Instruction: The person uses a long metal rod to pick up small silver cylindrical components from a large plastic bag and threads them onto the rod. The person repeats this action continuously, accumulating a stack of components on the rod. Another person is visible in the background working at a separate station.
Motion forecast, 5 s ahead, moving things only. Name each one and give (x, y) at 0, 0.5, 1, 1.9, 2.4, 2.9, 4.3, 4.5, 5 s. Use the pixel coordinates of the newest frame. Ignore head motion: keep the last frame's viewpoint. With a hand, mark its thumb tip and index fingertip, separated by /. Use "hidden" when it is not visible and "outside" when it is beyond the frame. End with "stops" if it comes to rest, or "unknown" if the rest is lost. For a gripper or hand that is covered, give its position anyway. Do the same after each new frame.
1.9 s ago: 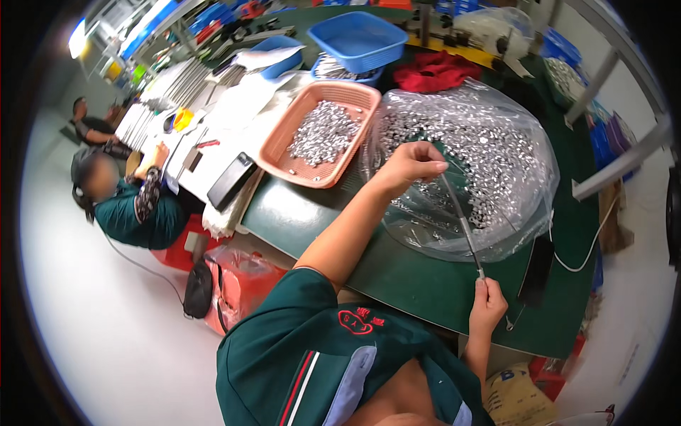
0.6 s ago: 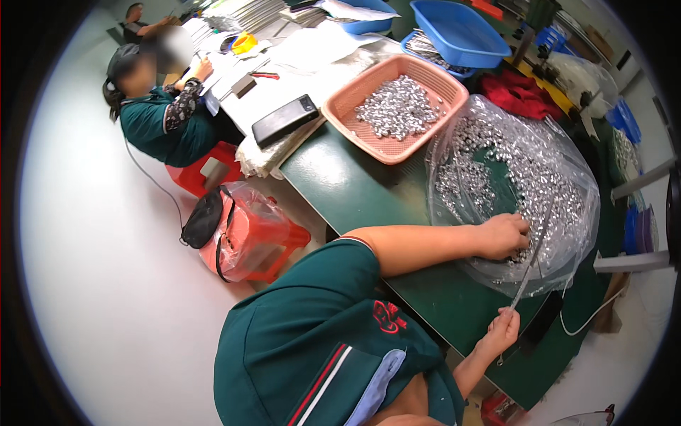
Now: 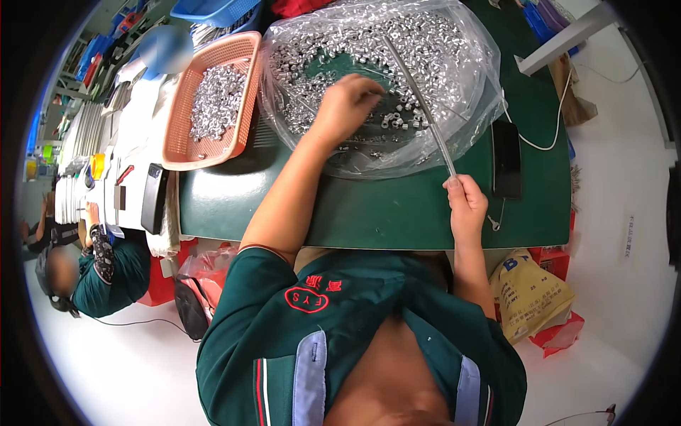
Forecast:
long metal rod: (425, 106) (424, 109) (421, 107) (390, 128) (422, 108) (411, 116) (412, 112) (405, 116) (394, 120)
left hand: (375, 98)/(379, 90) (386, 121)/(388, 109) (386, 115)/(387, 106) (331, 73)/(334, 70) (386, 116)/(385, 103) (357, 85)/(357, 80) (387, 110)/(392, 102) (365, 79)/(368, 74) (333, 64)/(341, 62)

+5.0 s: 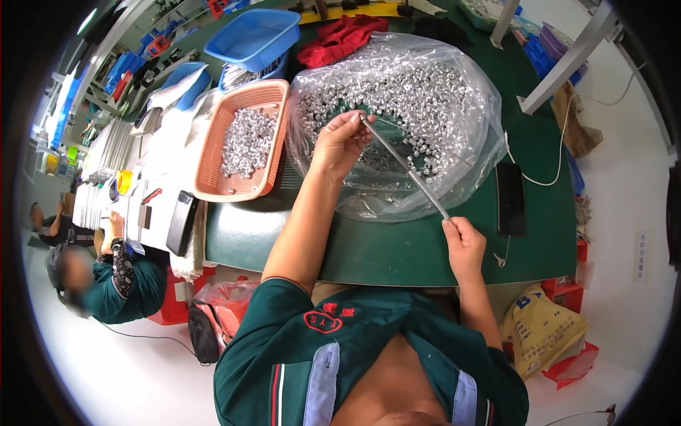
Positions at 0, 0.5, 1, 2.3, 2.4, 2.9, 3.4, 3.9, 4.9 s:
long metal rod: (406, 168) (411, 171) (426, 159) (403, 172) (404, 174) (435, 154) (431, 156) (424, 162) (399, 178)
left hand: (353, 116)/(360, 114) (369, 125)/(369, 120) (406, 162)/(412, 154) (349, 122)/(355, 114) (352, 122)/(358, 116) (405, 154)/(405, 148) (410, 172)/(414, 164) (374, 130)/(377, 129) (353, 130)/(352, 123)

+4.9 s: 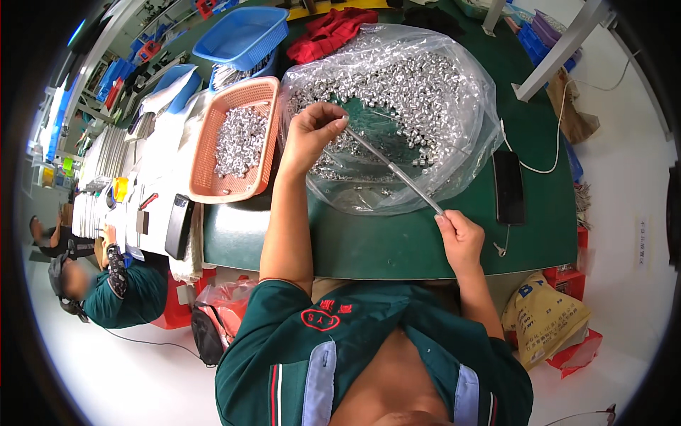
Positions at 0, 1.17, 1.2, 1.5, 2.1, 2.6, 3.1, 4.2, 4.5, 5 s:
long metal rod: (395, 169) (395, 168) (395, 168) (396, 167) (398, 171) (400, 168) (400, 169) (404, 160) (400, 168) (440, 140)
left hand: (345, 123)/(344, 116) (338, 111)/(336, 104) (338, 111)/(336, 103) (340, 115)/(340, 107) (349, 116)/(345, 108) (351, 112)/(348, 106) (348, 112)/(346, 107) (340, 111)/(350, 111) (344, 117)/(353, 122) (396, 137)/(401, 125)
right hand: (441, 216)/(446, 220) (442, 216)/(445, 219) (442, 216)/(445, 219) (442, 215)/(446, 219) (442, 216)/(447, 222) (443, 216)/(449, 222) (446, 216)/(448, 223) (447, 215)/(448, 219) (445, 216)/(448, 220) (460, 209)/(457, 215)

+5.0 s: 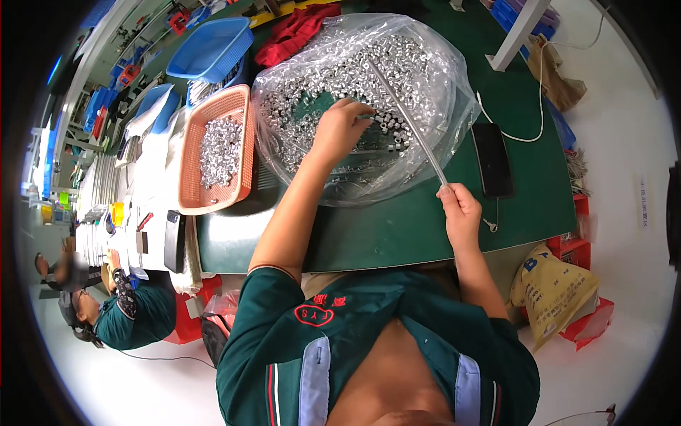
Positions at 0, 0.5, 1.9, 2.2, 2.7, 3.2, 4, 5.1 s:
long metal rod: (412, 121) (402, 126) (401, 131) (388, 136) (382, 139) stops
left hand: (368, 124)/(371, 113) (376, 124)/(383, 116) (356, 97)/(360, 101) (313, 92)/(321, 91) (311, 92)/(314, 85) (317, 96)/(321, 88) (319, 99)/(326, 92) (324, 100)/(330, 93)

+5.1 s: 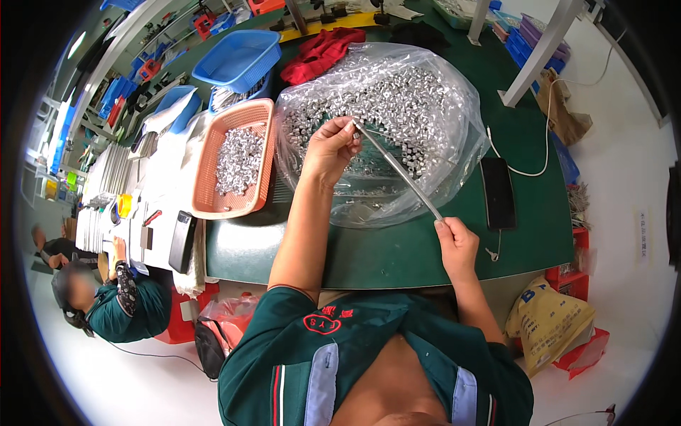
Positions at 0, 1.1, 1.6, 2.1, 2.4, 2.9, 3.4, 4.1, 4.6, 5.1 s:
long metal rod: (400, 169) (404, 169) (398, 170) (399, 171) (396, 173) (396, 173) (412, 162) (408, 169) (400, 171) (395, 173)
left hand: (348, 124)/(354, 118) (337, 122)/(344, 116) (340, 123)/(348, 120) (339, 125)/(347, 122) (338, 124)/(345, 123) (343, 125)/(351, 127) (378, 185)/(382, 174) (345, 133)/(350, 130) (336, 128)/(340, 125) (357, 140)/(359, 126)

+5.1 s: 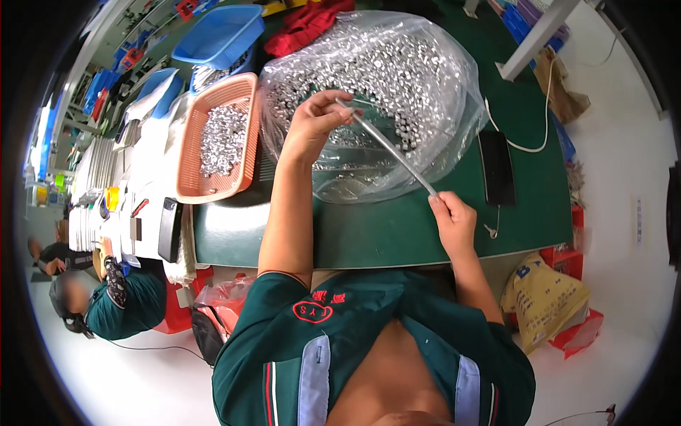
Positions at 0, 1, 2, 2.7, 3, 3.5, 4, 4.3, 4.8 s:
long metal rod: (388, 146) (404, 137) (384, 152) (409, 133) (408, 133) (408, 133) (402, 139) (396, 142) (389, 145)
left hand: (347, 111)/(349, 97) (367, 120)/(368, 115) (330, 101)/(331, 105) (399, 140)/(407, 133) (390, 141)/(397, 130) (390, 139)/(393, 130) (341, 104)/(347, 98) (333, 102)/(339, 96) (329, 102)/(334, 96)

